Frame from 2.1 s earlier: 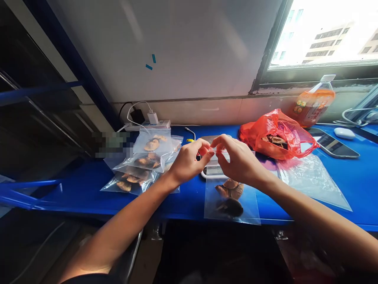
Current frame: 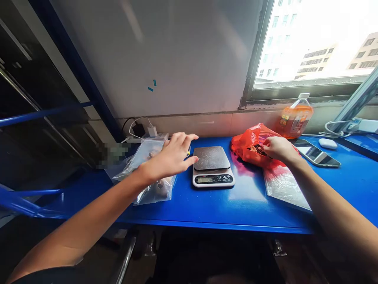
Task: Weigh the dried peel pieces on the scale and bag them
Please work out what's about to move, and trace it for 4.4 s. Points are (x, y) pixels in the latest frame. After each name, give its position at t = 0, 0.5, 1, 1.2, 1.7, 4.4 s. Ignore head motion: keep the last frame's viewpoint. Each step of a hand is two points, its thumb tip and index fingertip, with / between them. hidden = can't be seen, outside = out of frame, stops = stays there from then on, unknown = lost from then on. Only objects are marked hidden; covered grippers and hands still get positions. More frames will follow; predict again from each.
curled dried peel piece: hidden hidden (263, 129) (260, 121) (297, 116) (212, 159)
left hand: (196, 157)/(197, 139) (249, 227)/(256, 227) (244, 226)/(247, 230) (243, 223)/(248, 227) (247, 223)/(248, 226) (192, 153)/(194, 149)
right hand: (265, 147)/(266, 149) (252, 147)/(251, 149) (266, 133)/(265, 126) (260, 132)/(262, 121) (296, 122)/(297, 109) (262, 141)/(258, 137)

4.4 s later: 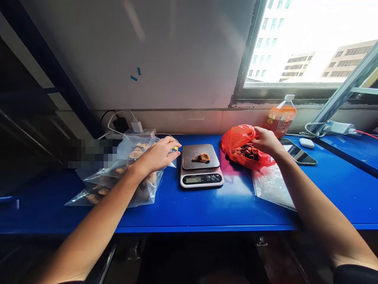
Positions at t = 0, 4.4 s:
left hand: (180, 153)/(182, 148) (178, 169)/(181, 159)
right hand: (250, 141)/(247, 137) (258, 147)/(253, 148)

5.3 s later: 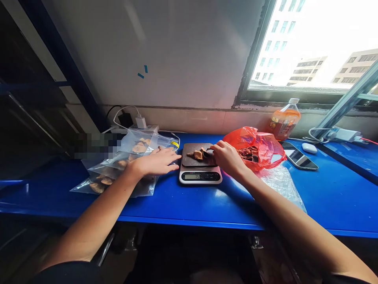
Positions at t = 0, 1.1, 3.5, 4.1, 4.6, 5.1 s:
left hand: (179, 165)/(181, 157) (190, 160)/(192, 158) (229, 147)/(228, 145) (201, 144)/(206, 138) (176, 148)/(180, 145) (177, 155)/(179, 151)
right hand: (216, 152)/(212, 153) (229, 148)/(221, 144) (245, 142)/(245, 144) (215, 147)/(213, 148) (209, 141)/(204, 141) (256, 130)/(255, 127)

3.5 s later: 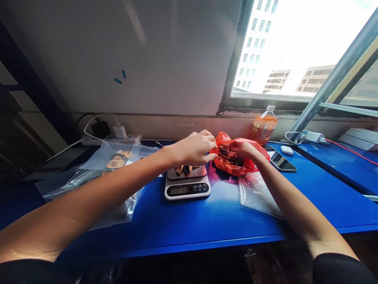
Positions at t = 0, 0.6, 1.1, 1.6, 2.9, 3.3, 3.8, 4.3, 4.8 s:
clear zip bag: hidden hidden hidden hidden (263, 199) (263, 199) (266, 208) (271, 208) (271, 208)
left hand: (216, 157)/(216, 154) (188, 156)/(193, 149) (160, 162)/(165, 158) (161, 168)/(165, 163) (159, 171)/(164, 166) (158, 171)/(164, 166) (159, 170)/(164, 166) (159, 171)/(164, 167) (158, 166)/(164, 163)
right hand: (232, 149)/(231, 151) (202, 158)/(200, 159) (196, 151)/(191, 151) (241, 139)/(240, 135) (264, 178)/(262, 175) unknown

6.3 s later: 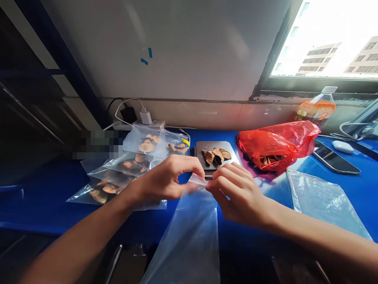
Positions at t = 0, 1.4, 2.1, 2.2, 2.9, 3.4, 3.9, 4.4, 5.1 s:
clear zip bag: (189, 237) (201, 251) (204, 240) (204, 242) (188, 239) stops
curled dried peel piece: (207, 157) (207, 157) (207, 157) (206, 157) (207, 226) (209, 230) stops
curled dried peel piece: (217, 156) (221, 153) (204, 240) (202, 252) (187, 249) stops
flat dried peel piece: (226, 155) (225, 162) hidden hidden hidden hidden hidden hidden hidden
small dark peel piece: hidden hidden hidden hidden (219, 155) (222, 154) (223, 156) (223, 152) (218, 168)
left hand: (201, 185)/(203, 185) (198, 190)/(196, 197) (199, 181)/(199, 187) (199, 182)/(199, 188) (196, 173)/(195, 179) stops
right hand: (213, 186)/(214, 194) (225, 154)/(221, 147) (217, 158)/(212, 155) (211, 156)/(209, 150) (223, 172)/(215, 165) (221, 153)/(216, 152) (221, 151)/(221, 147) (226, 151)/(221, 145) (222, 162)/(217, 167)

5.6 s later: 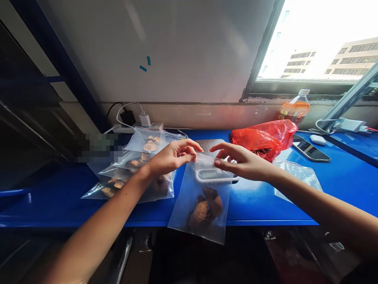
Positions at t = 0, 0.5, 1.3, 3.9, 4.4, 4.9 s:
clear zip bag: (202, 197) (208, 193) (210, 203) (151, 148) stops
red plastic bag of peel: (265, 140) (265, 140) (265, 140) (261, 140) (260, 138) (251, 136)
curled dried peel piece: (214, 202) (219, 201) (224, 208) hidden hidden hidden
curled dried peel piece: (200, 213) (203, 209) (208, 216) hidden hidden hidden
left hand: (199, 158)/(201, 154) (199, 154)/(198, 147) (204, 158)/(206, 163) (244, 140)/(241, 143) (250, 149)/(252, 148) (227, 138)/(231, 136)
right hand: (215, 164)/(210, 156) (216, 162)/(209, 155) (210, 158)/(207, 154) (260, 147)/(261, 149) unknown

